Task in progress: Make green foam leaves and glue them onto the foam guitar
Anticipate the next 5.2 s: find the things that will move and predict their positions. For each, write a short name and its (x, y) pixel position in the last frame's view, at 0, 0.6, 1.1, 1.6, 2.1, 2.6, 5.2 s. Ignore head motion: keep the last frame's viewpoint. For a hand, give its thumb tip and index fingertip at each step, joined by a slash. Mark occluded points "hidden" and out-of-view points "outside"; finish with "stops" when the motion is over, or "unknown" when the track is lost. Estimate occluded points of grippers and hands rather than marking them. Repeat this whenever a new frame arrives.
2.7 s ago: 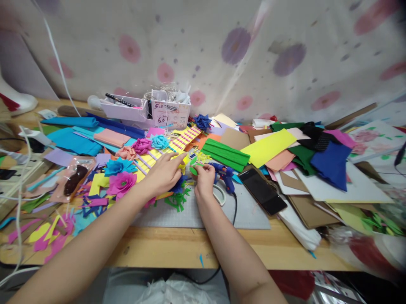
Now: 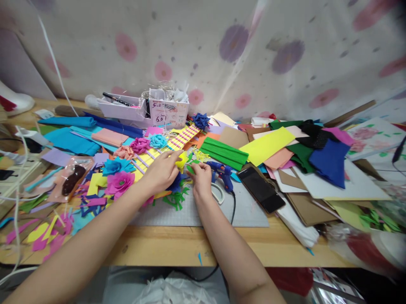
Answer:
green foam leaf sprig: (190, 170) (189, 170) (189, 169) (190, 168) (189, 167) (189, 166) (184, 159)
left hand: (175, 164)/(183, 151) (106, 145)/(111, 135) (151, 160)/(160, 147) (178, 166)/(184, 154) (180, 166)/(185, 154) (180, 166)/(185, 153) (100, 152)/(100, 141)
right hand: (194, 162)/(201, 165) (202, 157)/(206, 158) (193, 175)/(198, 167) (190, 175)/(194, 164) (191, 176)/(194, 165) (191, 174)/(194, 164) (181, 136)/(183, 131)

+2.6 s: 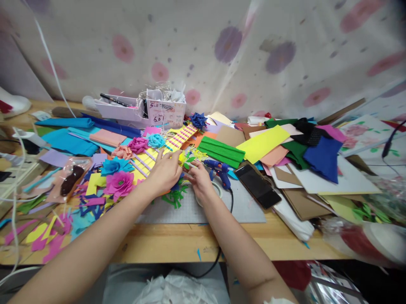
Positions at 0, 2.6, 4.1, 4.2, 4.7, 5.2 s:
yellow foam guitar with flowers: (157, 152) (151, 157) (163, 111) stops
green foam leaf sprig: (187, 165) (182, 157) (190, 105) (188, 104) (189, 105) (190, 107)
left hand: (178, 164)/(182, 152) (98, 152)/(98, 141) (125, 136)/(123, 132) (127, 136)/(124, 132) (121, 137)/(119, 135) (142, 160)/(138, 153)
right hand: (189, 173)/(192, 162) (178, 135)/(181, 131) (171, 79)/(170, 76) (169, 79)/(169, 77) (177, 100)/(175, 97) (180, 171)/(179, 170)

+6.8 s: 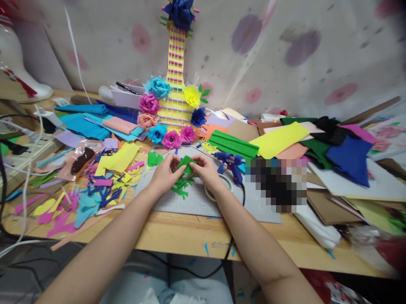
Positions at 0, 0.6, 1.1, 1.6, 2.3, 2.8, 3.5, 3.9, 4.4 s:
left hand: (184, 167)/(179, 164) (178, 160)/(172, 154) (190, 169)/(184, 158) (180, 163)/(174, 152) (182, 166)/(185, 163) (182, 165)/(189, 162) (189, 161)/(188, 166) (189, 162)/(188, 167) (190, 164)/(189, 172)

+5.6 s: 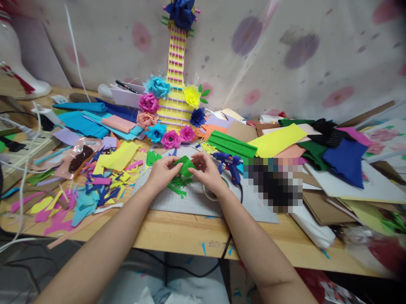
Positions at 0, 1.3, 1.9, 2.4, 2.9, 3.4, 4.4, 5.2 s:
left hand: (184, 164)/(184, 162) (187, 172)/(190, 166) (192, 171)/(193, 169) (189, 170)/(190, 168) (188, 167)/(189, 167) (189, 167)/(189, 162) (191, 168)/(189, 165) (189, 167)/(185, 164)
right hand: (189, 169)/(192, 159) (188, 167)/(194, 156) (190, 168)/(190, 157) (199, 167)/(190, 163) (198, 168)/(189, 166) (191, 166)/(191, 160) stops

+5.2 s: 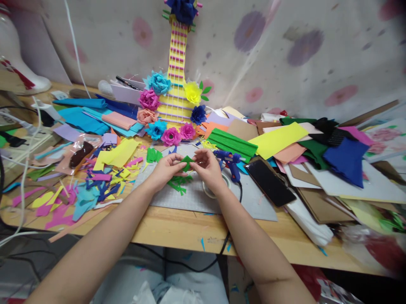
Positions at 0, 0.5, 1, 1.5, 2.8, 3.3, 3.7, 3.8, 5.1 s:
small green foam piece: (187, 163) (188, 163) (186, 166) (186, 166) (193, 164) (198, 161) (190, 167) (190, 168) (170, 149)
white-handled scissors: (210, 187) (210, 187) (210, 187) (210, 187) (210, 187) (210, 187) (210, 187) (210, 187) (198, 165)
dark blue foam scraps: (174, 153) (174, 153) (174, 153) (174, 153) (176, 170) hidden hidden hidden hidden
green foam scraps: (179, 183) (179, 183) (179, 183) (179, 183) (179, 183) (174, 189) stops
left hand: (189, 164)/(185, 161) (190, 163)/(182, 163) (189, 165)/(182, 166) (192, 172)/(184, 166) (183, 168)/(183, 164) (181, 176)/(184, 178) (192, 171)/(190, 168) (192, 172)/(189, 170) (174, 149)/(170, 150)
right hand: (190, 164)/(196, 154) (191, 163)/(197, 155) (189, 165)/(197, 156) (188, 164)/(196, 158) (197, 161)/(203, 155) (202, 158)/(209, 154) (192, 165)/(197, 159) (191, 166)/(196, 159) (191, 177)/(199, 164)

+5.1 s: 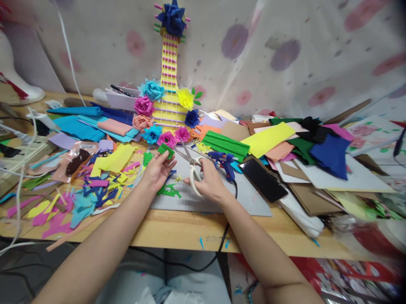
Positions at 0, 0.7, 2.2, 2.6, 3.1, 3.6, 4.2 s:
small green foam piece: (166, 152) (174, 154) (176, 158) (178, 158) (179, 160) (189, 171) (191, 179)
white-handled scissors: (193, 166) (186, 171) (194, 173) (196, 173) (202, 174) (206, 156) (203, 158)
left hand: (170, 152)/(166, 153) (178, 158)/(177, 155) (182, 160)/(179, 158) (183, 161)/(179, 160) (185, 162)/(178, 162) (190, 176)/(192, 173) (190, 181)/(194, 180)
right hand: (187, 179)/(194, 165) (182, 180)/(191, 173) (191, 181)/(200, 181) (193, 182)/(202, 182) (198, 182)/(207, 182) (197, 170)/(197, 164) (194, 177)/(193, 167)

